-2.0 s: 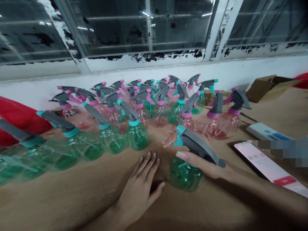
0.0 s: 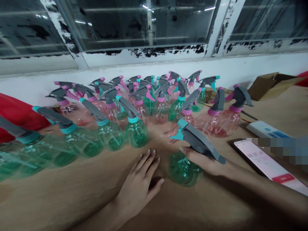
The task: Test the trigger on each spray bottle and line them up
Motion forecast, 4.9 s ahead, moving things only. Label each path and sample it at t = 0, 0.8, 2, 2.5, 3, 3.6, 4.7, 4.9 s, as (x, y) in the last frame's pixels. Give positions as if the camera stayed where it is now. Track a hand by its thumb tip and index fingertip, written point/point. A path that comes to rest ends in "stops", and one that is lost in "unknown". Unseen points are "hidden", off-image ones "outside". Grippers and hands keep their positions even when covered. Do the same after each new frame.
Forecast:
right hand: (182, 149)/(177, 146) (181, 148)/(168, 136) (184, 149)/(177, 144) unknown

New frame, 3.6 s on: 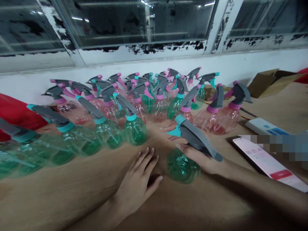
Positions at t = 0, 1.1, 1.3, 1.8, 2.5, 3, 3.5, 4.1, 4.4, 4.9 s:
green spray bottle with teal trigger: (185, 156) (186, 156) (186, 156) (186, 156) (186, 156) (187, 158) (188, 160) (188, 162) (189, 162) (170, 136)
right hand: (178, 145)/(176, 141) (181, 148)/(168, 135) (180, 148)/(168, 136) (179, 148)/(167, 135) (180, 147)/(168, 136) (179, 146)/(168, 139) unknown

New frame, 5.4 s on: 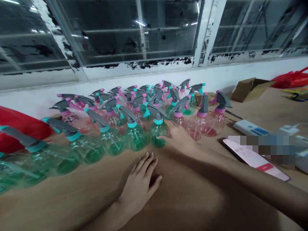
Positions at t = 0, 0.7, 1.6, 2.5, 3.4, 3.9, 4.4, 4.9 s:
pink spray bottle with pink trigger: (178, 117) (178, 117) (177, 120) (189, 169) (190, 155) (187, 150) stops
left hand: (160, 177)/(157, 161) (160, 176)/(158, 160) (159, 176)/(158, 159) (187, 190)/(176, 159) (178, 180)/(174, 155) (163, 180)/(164, 160) (163, 180)/(165, 164) (163, 180)/(164, 164)
right hand: (159, 136)/(160, 121) (161, 133)/(162, 116) (172, 122)/(179, 114) (213, 187)/(183, 154) (181, 144)/(170, 134) (180, 141)/(170, 133) stops

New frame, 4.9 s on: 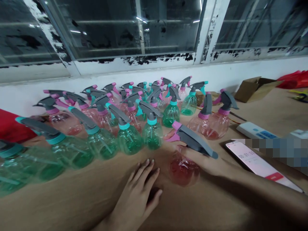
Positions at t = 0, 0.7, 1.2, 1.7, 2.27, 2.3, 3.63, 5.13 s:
right hand: (177, 148)/(169, 139) (174, 147)/(172, 144) (175, 147)/(175, 143) (178, 146)/(172, 140) (178, 149)/(173, 142) (178, 149)/(173, 142) (185, 150)/(180, 152) (182, 149)/(178, 146)

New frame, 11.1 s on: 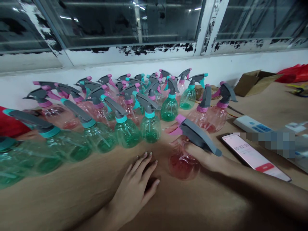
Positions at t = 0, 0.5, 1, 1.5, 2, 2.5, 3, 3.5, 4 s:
pink spray bottle with pink trigger: (185, 153) (187, 154) (188, 154) (183, 135) (174, 121) (172, 119) stops
left hand: (156, 179)/(157, 163) (155, 180)/(157, 163) (156, 180)/(157, 164) (157, 180)/(156, 165) (155, 180)/(158, 166) (150, 179)/(172, 177) (157, 177)/(178, 176) (162, 174)/(187, 174) (173, 173)/(183, 165)

